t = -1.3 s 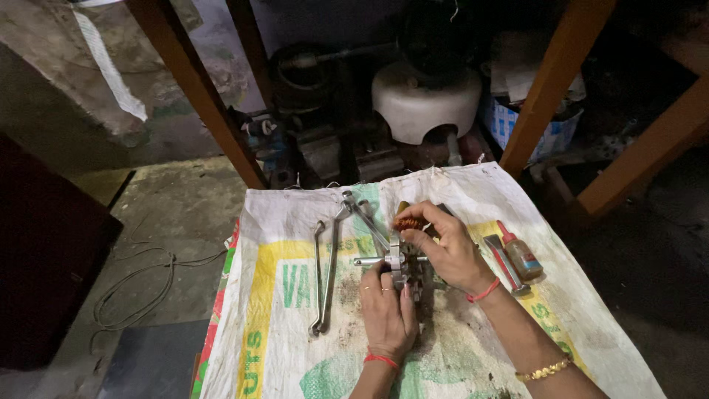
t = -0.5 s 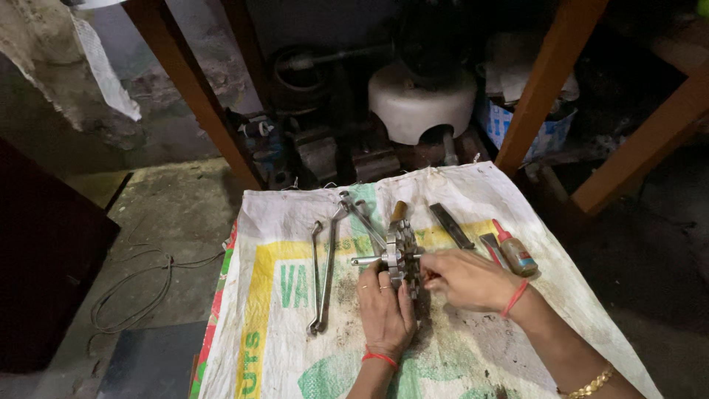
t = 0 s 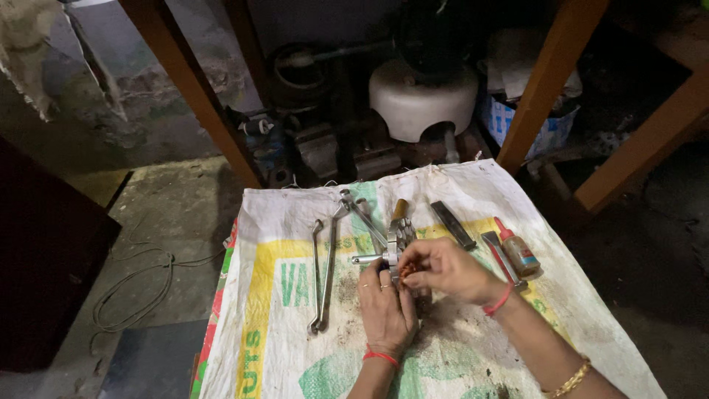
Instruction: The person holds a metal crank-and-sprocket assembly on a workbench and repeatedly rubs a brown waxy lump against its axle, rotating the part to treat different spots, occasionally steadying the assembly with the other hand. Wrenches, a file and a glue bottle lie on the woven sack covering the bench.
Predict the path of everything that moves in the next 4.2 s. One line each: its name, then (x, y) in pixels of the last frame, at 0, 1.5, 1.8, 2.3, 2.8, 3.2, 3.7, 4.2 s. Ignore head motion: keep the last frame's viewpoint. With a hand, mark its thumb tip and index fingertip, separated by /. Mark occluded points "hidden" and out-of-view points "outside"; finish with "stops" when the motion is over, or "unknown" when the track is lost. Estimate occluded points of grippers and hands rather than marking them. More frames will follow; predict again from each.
small copper-brown lump (wire bundle): (409, 269) (426, 273) (403, 265) (402, 211) (426, 259) (401, 270) (403, 256) (398, 208)
right hand: (407, 283)/(400, 272) (430, 277)/(428, 267) (399, 271)/(387, 256) (395, 217)/(396, 207) (431, 267)/(431, 261) (401, 266)/(388, 262) (401, 264)/(395, 256) (392, 214)/(392, 204)

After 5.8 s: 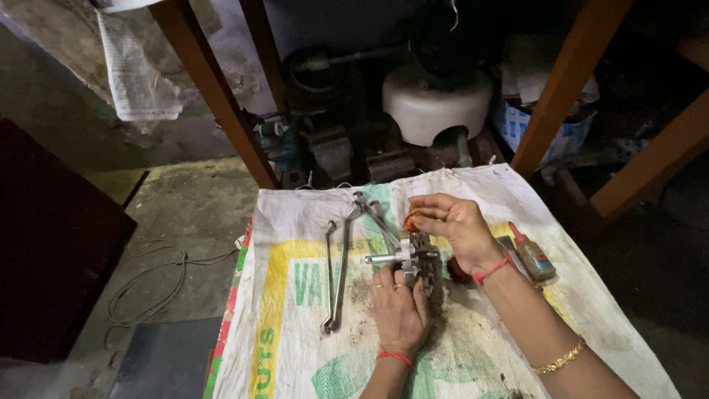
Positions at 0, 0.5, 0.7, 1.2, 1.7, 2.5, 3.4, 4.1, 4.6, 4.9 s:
small copper-brown lump (wire bundle): (411, 223) (402, 235) (406, 226) (415, 248) (425, 269) (394, 229) (427, 221) (439, 261) (420, 258) (389, 242)
right hand: (416, 220)/(411, 202) (411, 230)/(399, 228) (408, 225)/(404, 217) (447, 258)/(438, 252) (424, 263)/(417, 266) (386, 235)/(382, 231) (424, 204)/(421, 198) (459, 274)/(444, 247) (423, 261)/(418, 247) (390, 239)/(389, 234)

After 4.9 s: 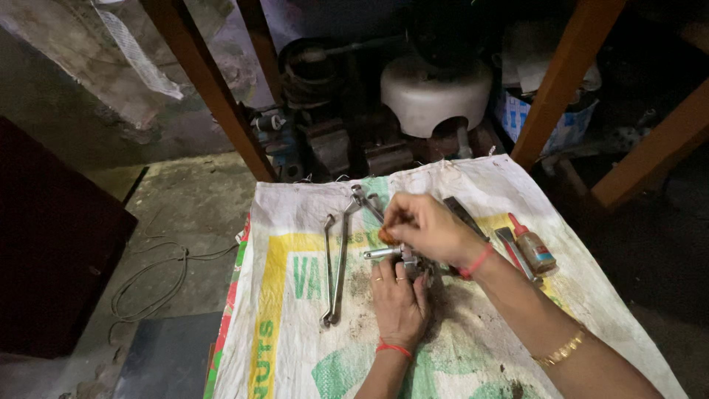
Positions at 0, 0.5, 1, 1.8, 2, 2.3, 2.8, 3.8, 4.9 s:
small copper-brown lump (wire bundle): (389, 235) (412, 210) (417, 206) (428, 198) (446, 184) (442, 212) (437, 255) (387, 253) (425, 257)
right hand: (390, 233)/(389, 228) (413, 218)/(404, 205) (438, 212)/(422, 195) (433, 201)/(423, 190) (454, 187)/(441, 177) (449, 204)/(440, 191) (446, 255)/(434, 253) (392, 256)/(381, 253) (432, 259)/(408, 242)

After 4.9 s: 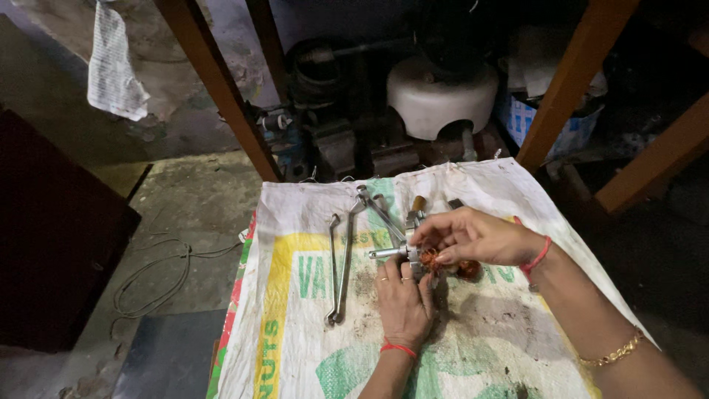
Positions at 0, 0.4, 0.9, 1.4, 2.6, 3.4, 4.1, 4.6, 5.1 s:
small copper-brown lump (wire bundle): (429, 258) (407, 252) (427, 189) (450, 270) (410, 206) hidden hidden (431, 261) (419, 260)
right hand: (435, 261)/(411, 243) (415, 258)/(399, 249) (432, 199)/(421, 183) (465, 280)/(452, 275) (411, 213)/(407, 203) (439, 240)/(429, 231) (447, 260)/(442, 259) (434, 258)/(416, 251) (424, 265)/(408, 257)

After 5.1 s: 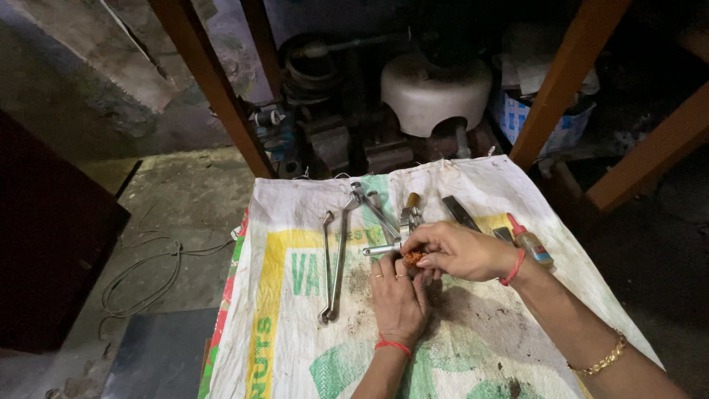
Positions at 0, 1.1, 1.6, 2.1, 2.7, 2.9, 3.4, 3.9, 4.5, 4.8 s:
small copper-brown lump (wire bundle): (413, 257) (433, 207) (433, 250) (417, 256) (399, 208) (400, 211) (404, 208) (423, 196) (435, 255) (421, 254)
right hand: (418, 263)/(402, 255) (432, 218)/(427, 203) (439, 255)/(430, 250) (416, 247)/(404, 247) (406, 208)/(401, 195) (406, 214)/(401, 199) (407, 216)/(404, 203) (418, 195)/(414, 186) (442, 257)/(433, 252) (418, 255)/(408, 241)

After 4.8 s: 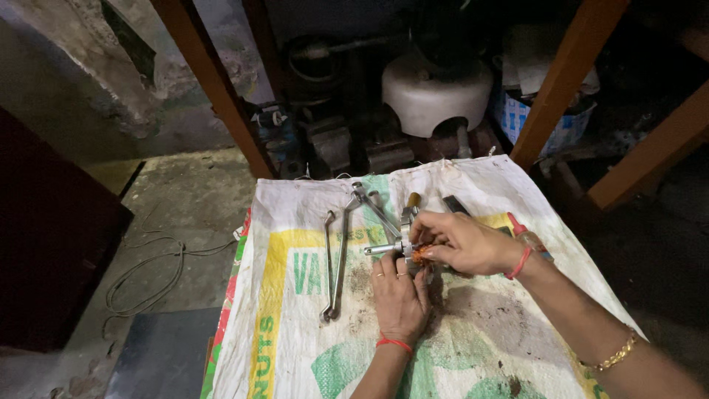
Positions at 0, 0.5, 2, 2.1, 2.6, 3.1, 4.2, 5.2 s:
small copper-brown lump (wire bundle): (422, 254) (399, 203) (415, 260) (410, 255) (406, 249) (390, 212) (430, 253) (417, 203)
right hand: (420, 255)/(409, 241) (406, 201)/(395, 192) (412, 252)/(404, 248) (411, 247)/(402, 248) (413, 259)/(405, 242) (387, 224)/(383, 216) (433, 262)/(426, 250) (414, 198)/(417, 190)

